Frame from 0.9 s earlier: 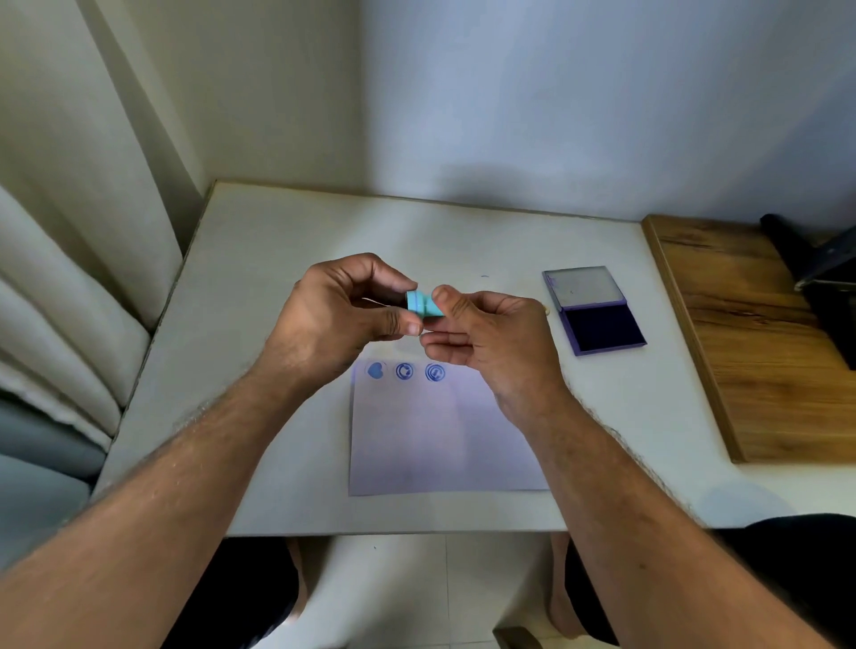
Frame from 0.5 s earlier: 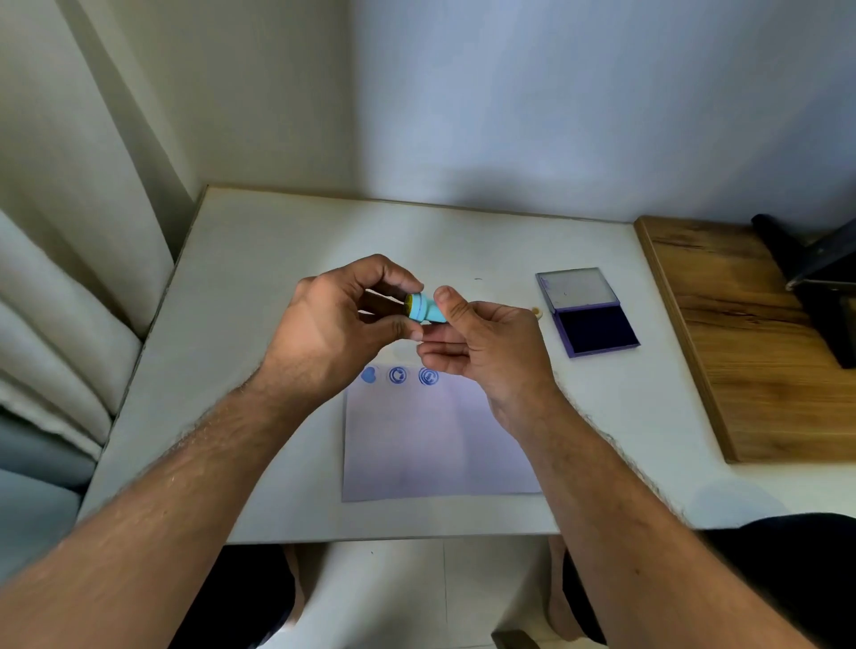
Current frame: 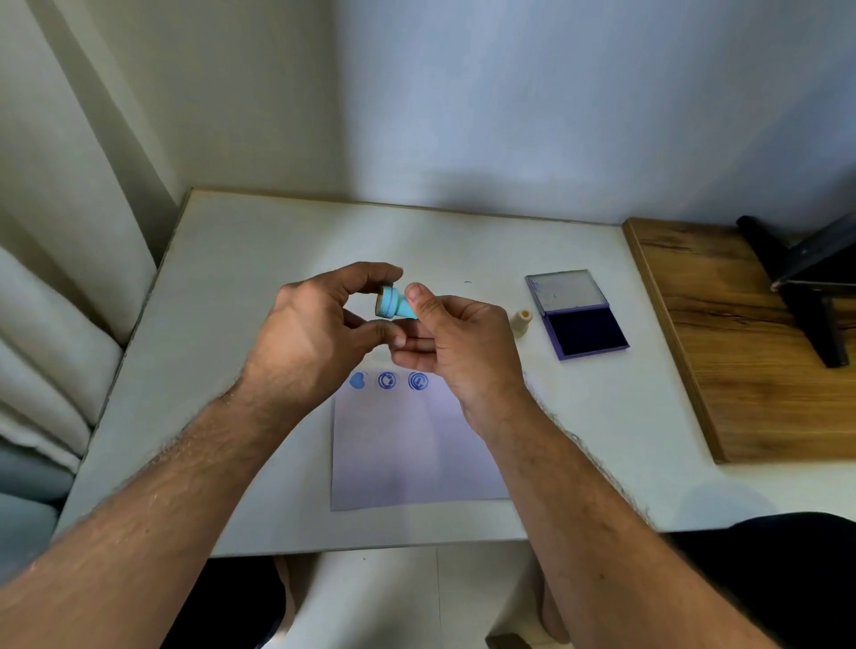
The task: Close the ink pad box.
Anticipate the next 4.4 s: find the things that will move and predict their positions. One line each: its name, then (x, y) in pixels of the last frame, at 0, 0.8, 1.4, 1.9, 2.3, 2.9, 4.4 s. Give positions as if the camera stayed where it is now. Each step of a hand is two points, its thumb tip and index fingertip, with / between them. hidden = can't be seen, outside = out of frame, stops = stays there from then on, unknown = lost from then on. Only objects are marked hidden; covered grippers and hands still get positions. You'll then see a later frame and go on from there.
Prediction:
teal stamp: (395, 304) (410, 323) (426, 331) stops
purple ink pad box: (576, 313) (576, 313) (576, 313) (576, 313) (576, 313) (577, 310) (608, 324)
left hand: (400, 326)/(401, 273) (373, 305)/(373, 269) (442, 315)/(443, 283) (561, 333)/(559, 304) (570, 271)/(572, 256) (556, 299)/(544, 266) (617, 341)/(593, 311)
right hand: (412, 288)/(403, 310) (411, 323)/(405, 285) (501, 320)/(513, 279) (591, 350)/(630, 303) (568, 347)/(632, 303) (557, 354)/(615, 311) (608, 333)/(617, 303)

